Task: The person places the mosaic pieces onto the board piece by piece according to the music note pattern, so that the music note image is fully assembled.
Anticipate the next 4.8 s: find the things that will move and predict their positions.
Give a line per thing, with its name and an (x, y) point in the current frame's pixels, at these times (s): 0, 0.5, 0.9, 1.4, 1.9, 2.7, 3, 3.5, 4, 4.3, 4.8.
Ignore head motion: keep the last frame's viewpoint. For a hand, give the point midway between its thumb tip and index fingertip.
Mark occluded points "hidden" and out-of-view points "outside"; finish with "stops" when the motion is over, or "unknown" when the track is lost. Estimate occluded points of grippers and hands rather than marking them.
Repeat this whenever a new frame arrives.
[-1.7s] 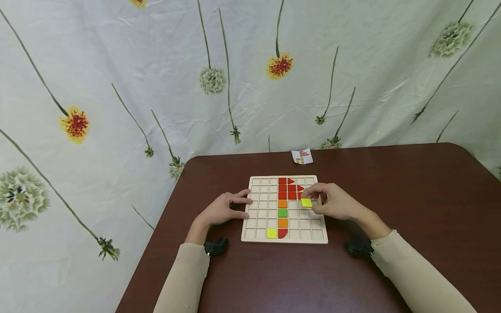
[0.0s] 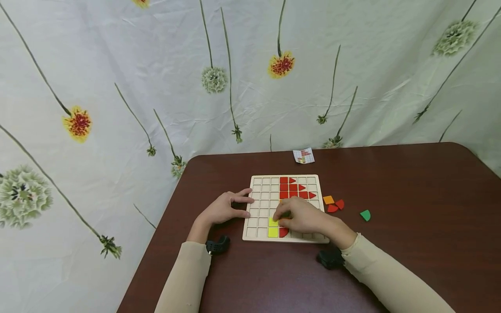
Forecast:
orange square tile: (328, 200) (327, 200) (327, 199) (326, 199) (326, 200) (328, 192) (319, 192) (297, 198) (273, 209) (266, 216) (264, 221)
right hand: (267, 222) (289, 204) (305, 197) (313, 197) (314, 196) (316, 193) (308, 193) (286, 198) (262, 209) (254, 217) (253, 223)

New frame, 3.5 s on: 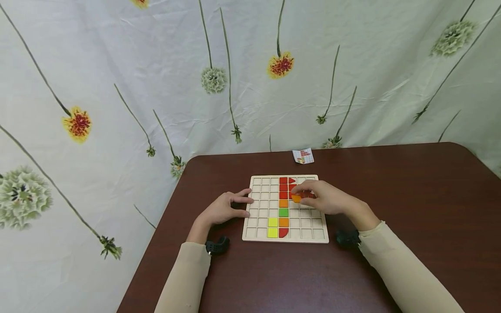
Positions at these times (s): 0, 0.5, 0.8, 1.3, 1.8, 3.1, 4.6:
orange square tile: (297, 198) (273, 209) (266, 216) (263, 221) stops
right hand: (286, 198) (261, 209) (253, 217) (252, 223) (254, 222) (317, 209) (322, 214)

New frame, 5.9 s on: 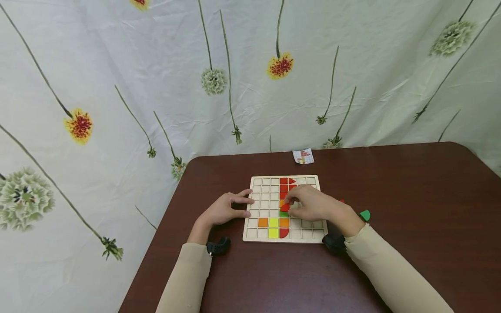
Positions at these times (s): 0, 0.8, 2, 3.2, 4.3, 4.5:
red quarter-circle tile: (285, 208) (265, 212) stops
red quarter-circle tile: (341, 202) (341, 202) (341, 202) (340, 203) (337, 199) (332, 197)
right hand: (278, 208) (258, 212) (272, 209) (325, 199) (322, 198) (318, 197)

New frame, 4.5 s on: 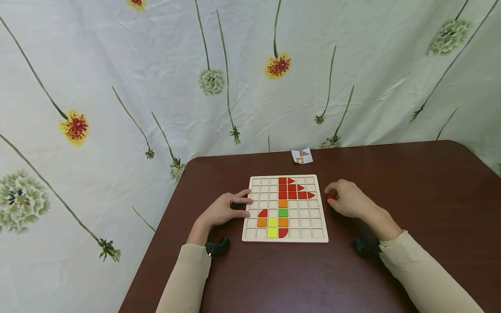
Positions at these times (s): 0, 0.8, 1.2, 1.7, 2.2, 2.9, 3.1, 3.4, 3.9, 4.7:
red quarter-circle tile: (331, 197) (290, 204) (277, 208) (273, 210) stops
right hand: (317, 196) (277, 206) (263, 210) (260, 211) (261, 214) (286, 210) (294, 209) (310, 209) (341, 210) (348, 218)

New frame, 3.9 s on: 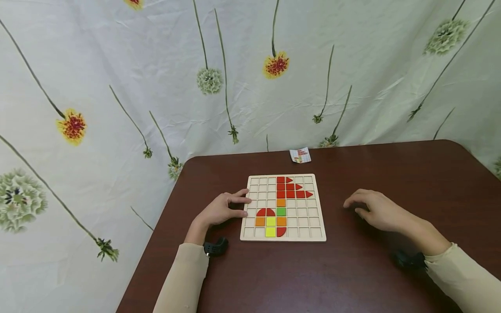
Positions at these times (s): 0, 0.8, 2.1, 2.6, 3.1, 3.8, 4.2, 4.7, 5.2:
green quarter-circle tile: hidden (357, 217) (322, 214) (294, 217) (272, 224) (262, 228) (260, 231) stops
right hand: (339, 209) (346, 217) (315, 215) (289, 218) (267, 225) (258, 231) (252, 232) stops

